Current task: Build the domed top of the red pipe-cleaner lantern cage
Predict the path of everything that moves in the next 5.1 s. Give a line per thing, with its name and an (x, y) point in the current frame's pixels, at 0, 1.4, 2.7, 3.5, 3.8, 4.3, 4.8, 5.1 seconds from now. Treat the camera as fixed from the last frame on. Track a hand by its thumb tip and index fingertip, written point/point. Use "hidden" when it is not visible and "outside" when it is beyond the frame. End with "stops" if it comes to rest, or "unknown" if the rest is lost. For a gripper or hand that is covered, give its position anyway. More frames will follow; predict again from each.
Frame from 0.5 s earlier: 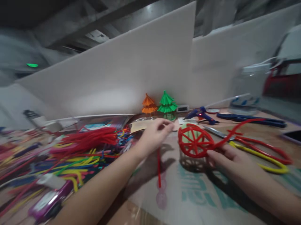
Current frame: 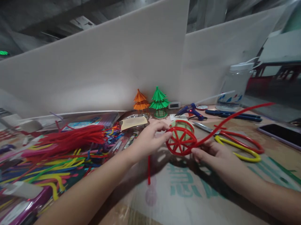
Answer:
red pipe-cleaner lantern cage: (181, 138) (172, 140) (179, 142) (177, 142) (178, 144) (183, 143) (181, 142) (179, 139)
left hand: (172, 133)/(173, 135) (169, 126)/(165, 133) (171, 129)/(168, 131) (153, 103)/(150, 119) (139, 96)/(138, 105) (181, 146)/(181, 147) (180, 144)/(179, 149) (176, 137)/(171, 146)
right hand: (187, 148)/(191, 150) (189, 149)/(194, 155) (194, 153)/(186, 156) (193, 152)/(185, 156) (195, 151)/(186, 155) (190, 153)/(188, 158) (191, 155)/(189, 161) (200, 136)/(202, 142)

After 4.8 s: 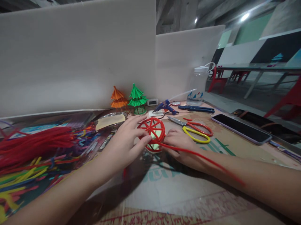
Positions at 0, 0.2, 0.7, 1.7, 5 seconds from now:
red pipe-cleaner lantern cage: (152, 134) (149, 133) (147, 137) (141, 123) (140, 124)
blue hot glue gun: (165, 106) (165, 106) (164, 106) (173, 129) hidden
left hand: (150, 136)/(150, 141) (146, 131)/(144, 139) (144, 131)/(143, 140) (139, 127)/(138, 129) (139, 126)/(137, 129)
right hand: (160, 145)/(160, 150) (168, 127)/(171, 133) (170, 112)/(170, 107) (169, 134)/(167, 132) unknown

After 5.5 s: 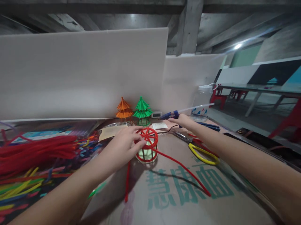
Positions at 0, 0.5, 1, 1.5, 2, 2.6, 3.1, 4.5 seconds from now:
red pipe-cleaner lantern cage: (147, 145) (147, 145) (149, 146) (153, 147) (154, 150) (155, 159) stops
blue hot glue gun: (171, 116) (168, 121) (170, 123) stops
left hand: (145, 140)/(143, 149) (146, 140)/(145, 149) (148, 142)/(146, 151) (151, 146)/(150, 154) (154, 148)/(150, 156) (154, 161)/(151, 159) (154, 160)/(154, 156) (153, 151)/(152, 154)
right hand: (168, 121)/(172, 122) (174, 126)/(177, 123) (167, 155)/(159, 154) (168, 141)/(163, 145) (168, 143)/(164, 149) (168, 147)/(163, 152) (167, 152)/(162, 155) (170, 154)/(164, 161)

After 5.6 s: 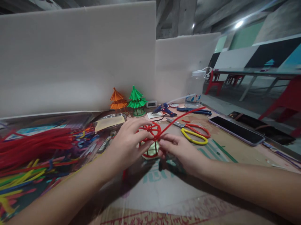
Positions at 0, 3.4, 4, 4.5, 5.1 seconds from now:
red pipe-cleaner lantern cage: (150, 139) (152, 134) (152, 133) (152, 132) (146, 126)
left hand: (151, 139)/(153, 139) (154, 144)/(152, 127) (153, 144)/(150, 125) (154, 144)/(150, 124) (151, 135)/(142, 119)
right hand: (157, 142)/(155, 144) (160, 141)/(160, 141) (160, 142)/(161, 142) (160, 140)/(162, 141) (163, 131)/(166, 134)

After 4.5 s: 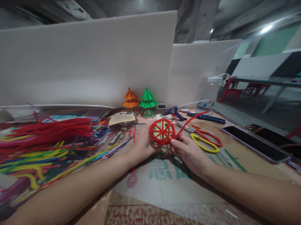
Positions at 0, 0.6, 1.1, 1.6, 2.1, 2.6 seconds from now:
red pipe-cleaner lantern cage: (162, 133) (156, 126) (158, 129) stops
left hand: (162, 144)/(160, 125) (160, 135)/(153, 119) (161, 137)/(154, 119) (159, 137)/(156, 120) (158, 136)/(153, 119) (157, 134)/(153, 120)
right hand: (170, 140)/(170, 142) (173, 133)/(175, 136) (168, 135)/(171, 140) (175, 129)/(180, 136) (187, 121)/(188, 125) (172, 119)/(175, 113)

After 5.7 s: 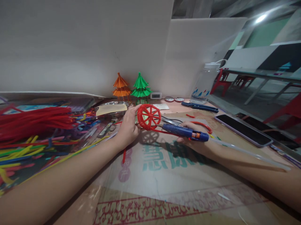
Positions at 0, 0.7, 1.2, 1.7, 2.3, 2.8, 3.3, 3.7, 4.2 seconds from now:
blue hot glue gun: hidden (185, 132) (184, 132) (189, 97) (169, 100) (172, 98) stops

